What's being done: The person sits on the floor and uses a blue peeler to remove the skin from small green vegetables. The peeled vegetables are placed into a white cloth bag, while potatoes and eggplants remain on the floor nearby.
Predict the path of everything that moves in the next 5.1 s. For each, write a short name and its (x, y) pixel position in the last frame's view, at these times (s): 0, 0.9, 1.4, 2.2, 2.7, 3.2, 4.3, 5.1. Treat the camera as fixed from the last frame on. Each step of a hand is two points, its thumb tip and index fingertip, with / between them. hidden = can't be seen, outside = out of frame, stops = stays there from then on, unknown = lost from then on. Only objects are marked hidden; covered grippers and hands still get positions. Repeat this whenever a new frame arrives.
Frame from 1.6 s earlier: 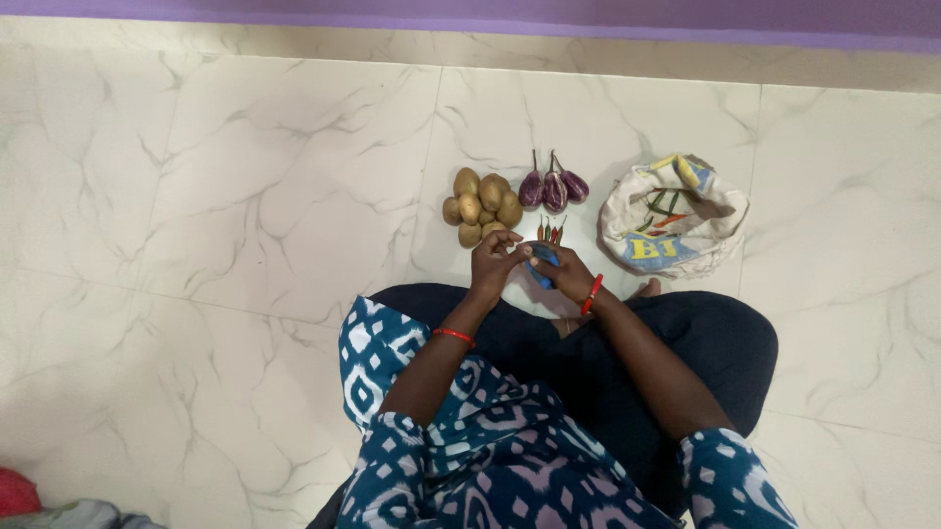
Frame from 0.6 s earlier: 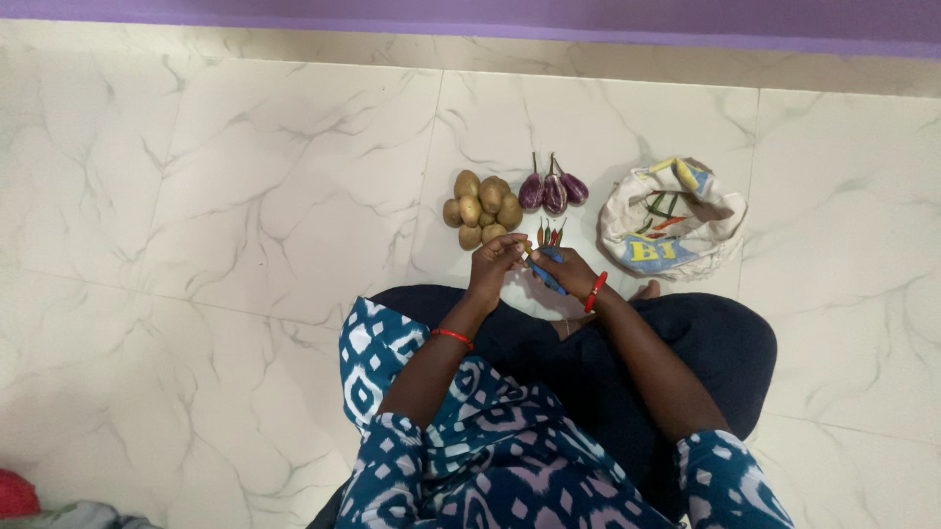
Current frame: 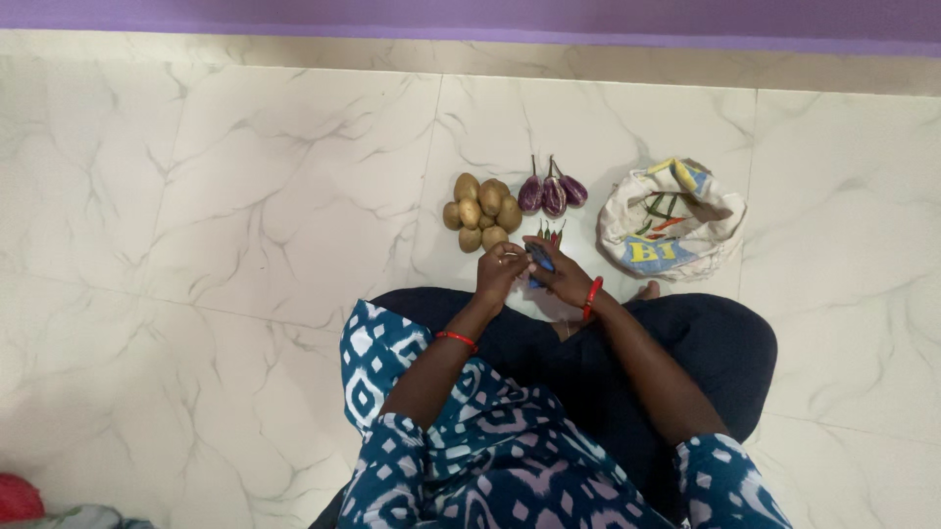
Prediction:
blue scrub pad: (540, 263) (555, 264) (539, 262) (557, 264) (554, 268) (559, 252) (551, 262) (563, 246)
left hand: (530, 258)/(524, 252) (526, 253)/(528, 244) (526, 254)/(524, 252) (534, 254)/(541, 243) (522, 247)/(532, 245) (532, 259)/(529, 246) (528, 251)/(537, 239) (524, 250)/(525, 232)
right hand: (532, 268)/(531, 239) (537, 254)/(537, 258) (528, 262)/(532, 232) (539, 253)/(540, 256) (534, 258)/(533, 263) (553, 250)/(556, 233) (540, 257)/(540, 263) (553, 237)/(556, 232)

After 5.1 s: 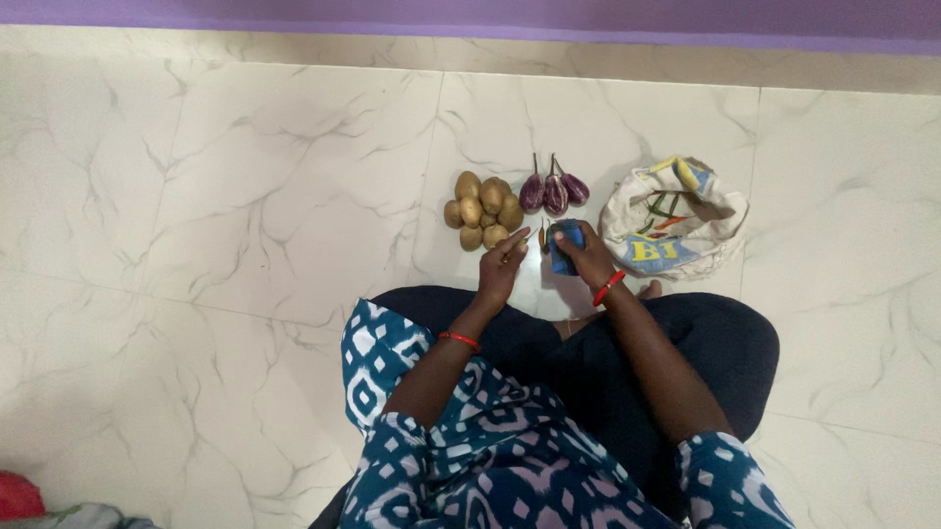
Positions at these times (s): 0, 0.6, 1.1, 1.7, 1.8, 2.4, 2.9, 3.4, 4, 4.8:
blue scrub pad: (565, 245) (561, 257) (562, 258) (574, 242) (572, 240) (566, 250) (556, 259) (545, 256) (544, 261) (541, 263)
yellow-green chili: hidden hidden (535, 281) (529, 280) (530, 277) (539, 254) (537, 262) hidden hidden hidden
left hand: (525, 249)/(526, 231) (537, 263)/(539, 232) (542, 260)/(549, 241) (536, 254)/(544, 237) (533, 252)/(541, 238) (541, 262)/(533, 253) (538, 271)/(534, 262) (540, 274)/(531, 271) (524, 244)/(533, 244) (531, 251)/(524, 251)
right hand: (554, 237)/(557, 231) (543, 252)/(547, 248) (545, 247)/(541, 248) (563, 228)/(562, 233) (565, 225)/(562, 227) (550, 241)/(554, 246) (539, 257)/(543, 246) (531, 259)/(529, 251) (530, 256)/(541, 277) (528, 263)/(523, 245)

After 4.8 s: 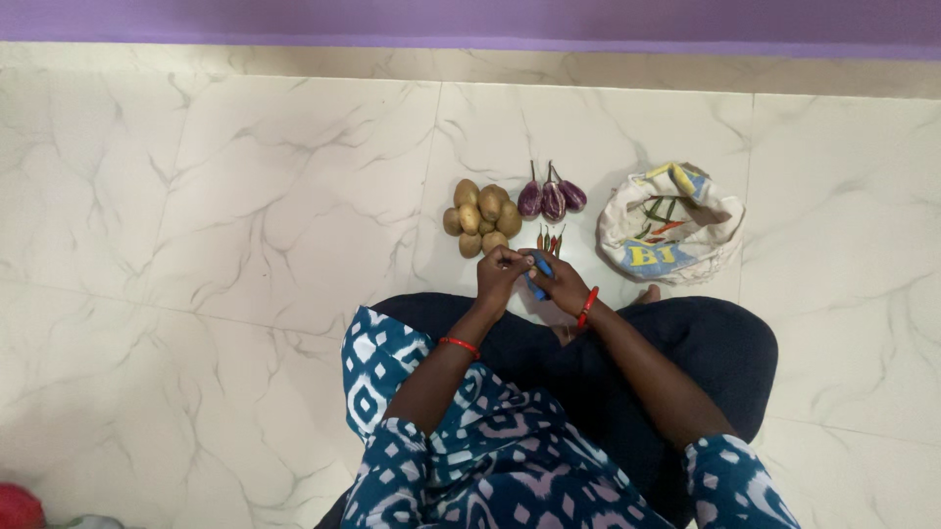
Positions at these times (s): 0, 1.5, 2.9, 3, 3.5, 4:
blue scrub pad: (540, 272) (553, 262) (543, 263) (544, 265) (564, 263) (546, 266)
left hand: (529, 260)/(523, 260) (526, 253)/(528, 245) (529, 257)/(523, 261) (530, 257)/(524, 260) (534, 264)/(538, 248) (520, 251)/(525, 247)
right hand: (527, 272)/(522, 254) (537, 261)/(537, 243) (529, 267)/(523, 247) (530, 266)/(524, 247) (543, 257)/(545, 253) (535, 261)/(532, 253)

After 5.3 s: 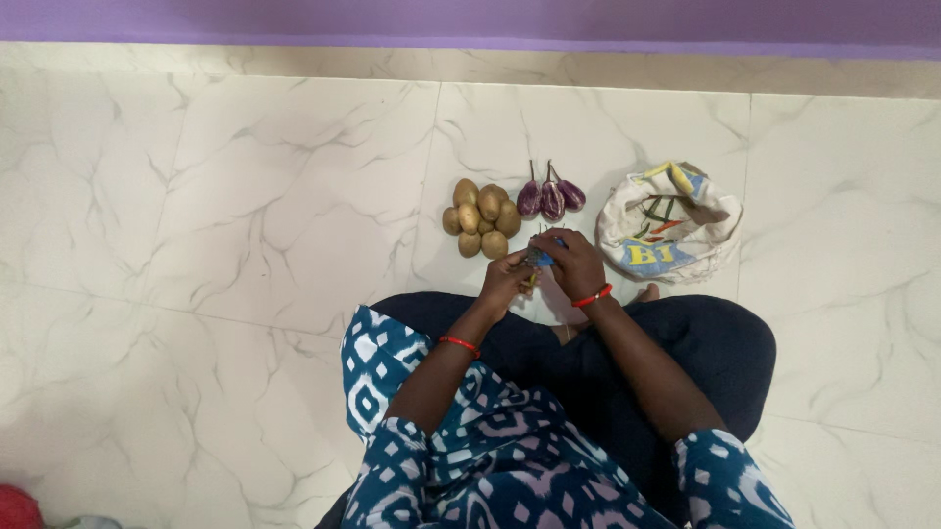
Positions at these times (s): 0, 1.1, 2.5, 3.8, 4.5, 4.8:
blue scrub pad: (543, 254) (540, 257) (665, 234) (750, 237) hidden hidden
yellow-green chili: (531, 279) (533, 280) (523, 265) (525, 259) (537, 249) (537, 249)
left hand: (534, 269)/(538, 254) (532, 273)/(533, 249) (534, 271)/(531, 259) (582, 274)/(580, 260) outside outside
right hand: (549, 257)/(532, 242) (550, 259)/(531, 244) (657, 220)/(662, 214) (796, 200)/(765, 217) (663, 262)/(660, 237) (668, 244)/(678, 232)

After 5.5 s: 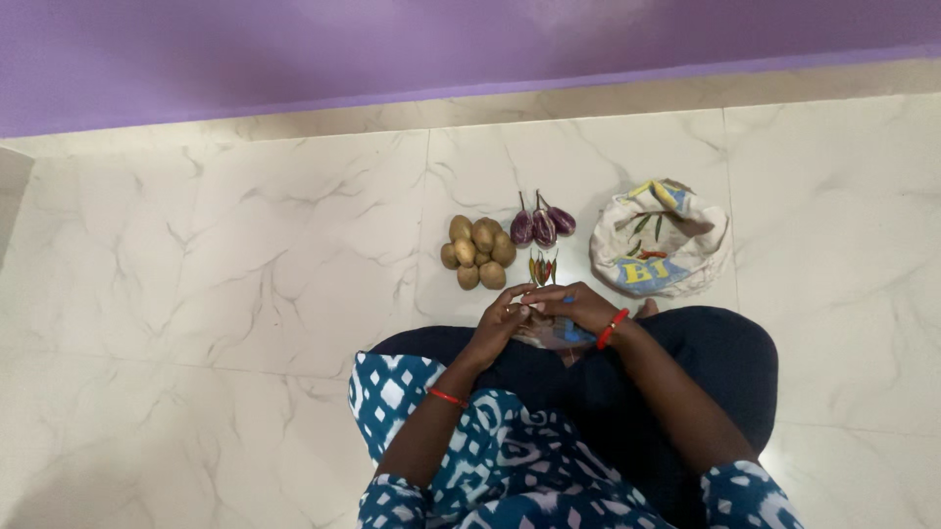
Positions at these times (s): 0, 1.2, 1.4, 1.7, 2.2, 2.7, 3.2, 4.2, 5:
blue scrub pad: (570, 320) (532, 278) (526, 291) (518, 299) (534, 290) (514, 296) (516, 307) stops
left hand: (530, 306)/(535, 284) (498, 298)/(502, 292) (500, 301)/(500, 290) (506, 303)/(491, 290) (506, 305)/(497, 284) (503, 301)/(494, 281) (491, 292)/(495, 277) (496, 297)/(493, 292) (482, 291)/(484, 288)
right hand: (540, 307)/(526, 298) (524, 276)/(525, 256) (519, 291)/(523, 276) (507, 300)/(510, 288) (526, 275)/(525, 276) (512, 290)/(506, 285) (509, 295)/(504, 302) (508, 301)/(501, 289) (512, 299)/(508, 296)

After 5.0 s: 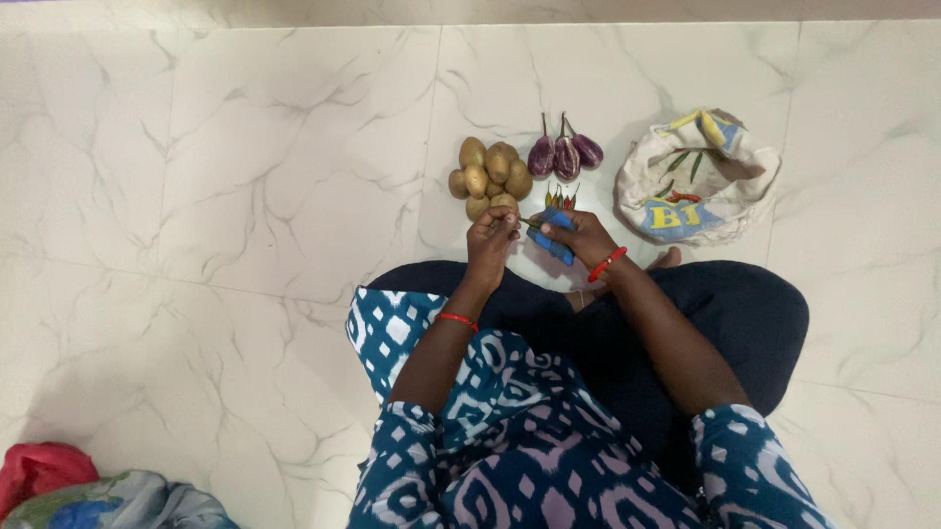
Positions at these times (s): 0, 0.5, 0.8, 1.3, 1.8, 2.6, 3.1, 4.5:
blue scrub pad: (553, 235) (567, 229) (555, 221) (550, 232) (553, 236) (583, 221) (546, 238) (544, 214)
left hand: (510, 216)/(512, 212) (515, 220)/(517, 217) (526, 224)/(527, 222) (526, 226)/(525, 221) (529, 227)/(526, 222) (505, 214)/(505, 212) (525, 227)/(522, 224) (531, 240)/(536, 222)
right hand: (542, 227)/(538, 224) (567, 196)/(562, 210) (550, 213)/(548, 195) (540, 229)/(534, 215) (544, 225)/(539, 219) (577, 202)/(572, 200) (537, 234)/(532, 216) (549, 224)/(537, 202)

